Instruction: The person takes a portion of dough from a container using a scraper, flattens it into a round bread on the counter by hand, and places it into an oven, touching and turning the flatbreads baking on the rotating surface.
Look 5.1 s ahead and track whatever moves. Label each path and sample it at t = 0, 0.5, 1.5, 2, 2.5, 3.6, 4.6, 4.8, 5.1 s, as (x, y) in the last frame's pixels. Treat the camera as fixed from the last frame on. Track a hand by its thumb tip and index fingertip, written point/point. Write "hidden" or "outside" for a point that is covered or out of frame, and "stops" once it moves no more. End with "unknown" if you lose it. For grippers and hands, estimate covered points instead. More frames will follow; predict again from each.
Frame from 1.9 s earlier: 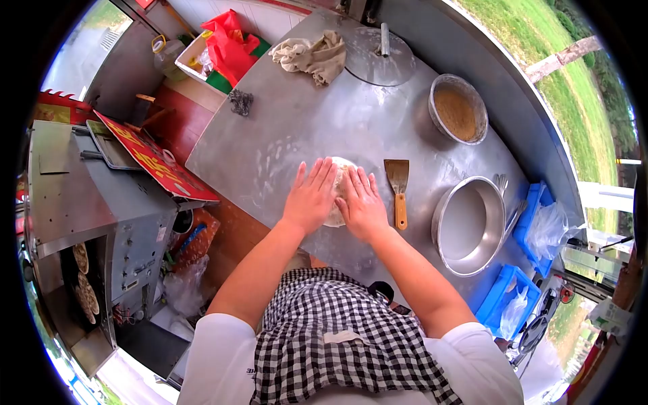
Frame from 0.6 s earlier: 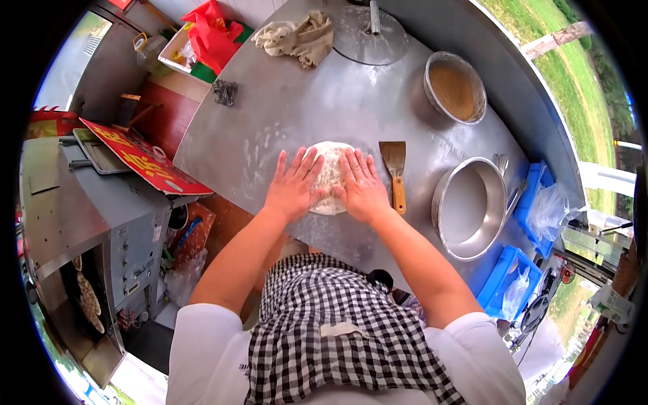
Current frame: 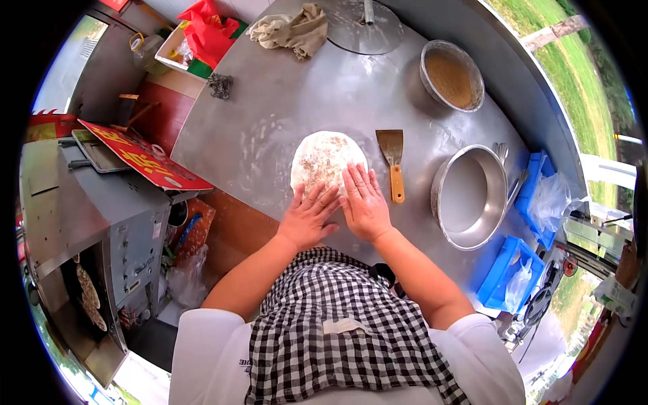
left hand: (337, 227)/(340, 196) (322, 188)/(303, 153) (355, 191)/(362, 161) (318, 182)/(314, 154) (324, 212)/(324, 188) (334, 221)/(337, 193) (316, 215)/(313, 183) (289, 194)/(281, 165) (278, 175)/(269, 151)
right hand: (343, 198)/(347, 170) (347, 202)/(353, 176) (362, 192)/(368, 170) (355, 168)/(339, 169) (357, 175)/(346, 177) (367, 158)/(359, 153) (325, 187)/(340, 154) (323, 178)/(343, 145) (312, 171)/(332, 136)

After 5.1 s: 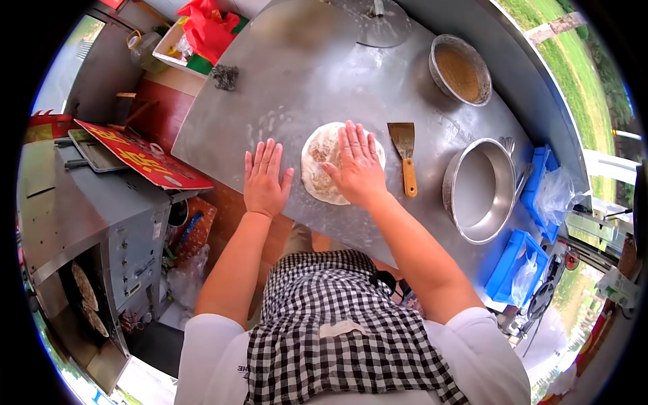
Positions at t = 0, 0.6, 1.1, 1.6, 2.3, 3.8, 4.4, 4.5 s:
left hand: (288, 169)/(279, 144) (286, 170)/(277, 147) (283, 168)/(278, 146) (280, 169)/(278, 148) (280, 166)/(277, 145) (383, 168)/(380, 134) (335, 195)/(328, 164) (328, 201)/(319, 169)
right hand: (325, 164)/(345, 128) (301, 166)/(317, 128) (293, 174)/(306, 135) (288, 193)/(298, 152) (303, 218)/(312, 179) (409, 202)/(407, 193) (393, 181)/(385, 174) (384, 172)/(374, 169)

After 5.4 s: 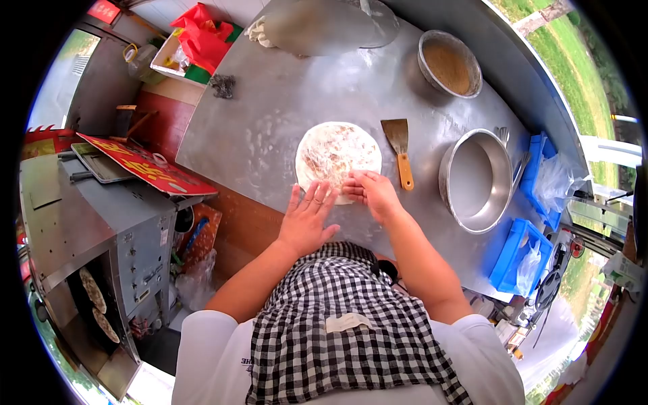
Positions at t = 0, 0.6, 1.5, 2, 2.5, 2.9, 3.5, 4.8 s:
round raw dough flatbread: (338, 162) (337, 163) (339, 161) (334, 164) (334, 163) (333, 162) (331, 161) (262, 223)
left hand: (336, 230)/(336, 193) (314, 218)/(308, 181) (267, 246)/(249, 228) (296, 226)/(281, 207) (320, 184)/(313, 172) (308, 170)/(313, 167) (303, 160)/(313, 161) (283, 205)/(277, 182)
right hand: (357, 171)/(350, 175) (368, 162)/(375, 156) (371, 158)/(378, 158) (366, 153)/(368, 159) (358, 154)/(364, 159) (350, 156)/(360, 153) (351, 154)/(357, 157) (285, 288)/(273, 263)

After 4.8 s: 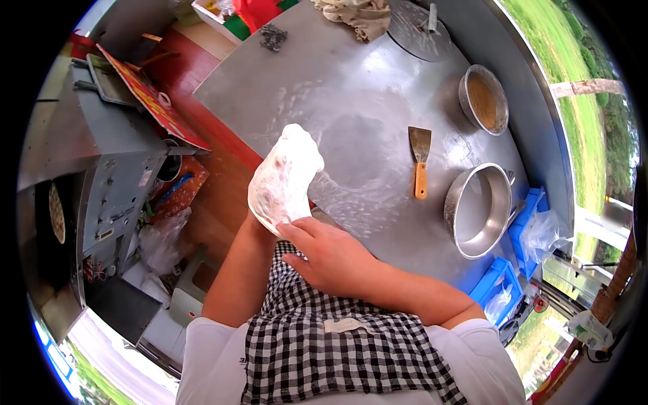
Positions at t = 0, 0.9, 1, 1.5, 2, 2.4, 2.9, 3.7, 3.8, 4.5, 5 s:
round raw dough flatbread: (283, 180) (96, 262) (80, 274) (45, 272) (59, 260) (59, 254) (61, 247) (51, 249) (51, 248) (53, 243) (54, 238)
left hand: (312, 169)/(311, 143) (96, 244)/(90, 237) (78, 260)/(75, 258) (41, 259)/(39, 256) (57, 252)/(53, 246) (57, 240)/(52, 230) (59, 237)/(52, 233) (53, 244)/(46, 235) (61, 251)/(52, 241) (67, 256)/(55, 247) (68, 256)/(57, 245)
right hand: (288, 260)/(282, 227) (120, 310)/(118, 300) (113, 305)/(112, 297) (80, 267)/(78, 262) (71, 273)/(74, 266) (74, 271)/(76, 263) (76, 265)/(78, 258) (75, 262)/(76, 255) (76, 261)/(77, 253) (69, 257)/(68, 248) (66, 246)/(58, 230)

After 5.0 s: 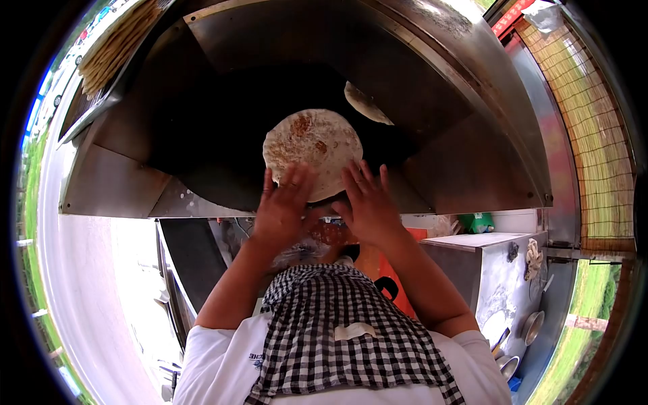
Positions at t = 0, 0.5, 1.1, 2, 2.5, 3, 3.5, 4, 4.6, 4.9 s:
round raw dough flatbread: (313, 155) (322, 151) (330, 147) (348, 137) (358, 132) (365, 128) (367, 127) (374, 120) stops
left hand: (319, 213)/(312, 173) (333, 213)/(328, 168) (315, 203)/(297, 159) (327, 177)/(321, 139) (339, 201)/(339, 164) (345, 182)/(345, 144) (343, 127)/(332, 98) (344, 153)/(338, 121) (307, 196)/(298, 162) (299, 222)/(286, 194)
right hand: (337, 205)/(347, 172) (342, 208)/(351, 175) (344, 202)/(359, 169) (360, 197)/(373, 171) unknown

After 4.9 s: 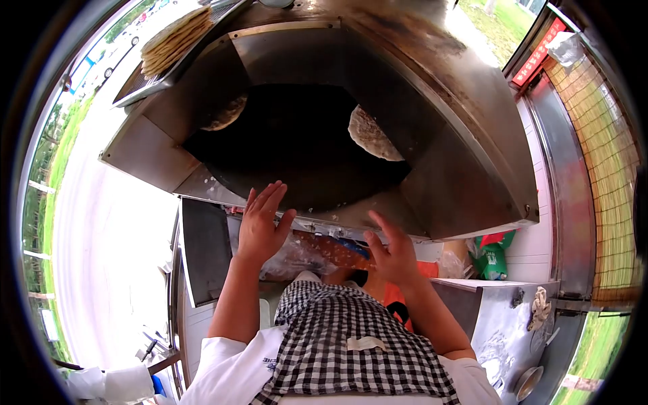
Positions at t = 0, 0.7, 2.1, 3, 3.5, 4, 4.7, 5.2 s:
browned baked flatbread: (225, 113) (225, 113) (225, 113) (225, 113) (225, 113) (225, 113) (251, 151) (260, 172)
left hand: (290, 212)/(284, 186) (268, 237)/(269, 216) (455, 374)/(473, 365) (450, 374)/(469, 364) (445, 393)/(464, 384) (334, 315)/(337, 285) (227, 189)/(223, 176) (239, 212)/(236, 201)
right hand: (367, 236)/(375, 214) (380, 297)/(393, 280) (426, 327)/(427, 318) (432, 323)/(435, 313) (432, 331)/(436, 321) (433, 326)/(435, 317) (394, 291)/(398, 289) (387, 299)/(389, 301)

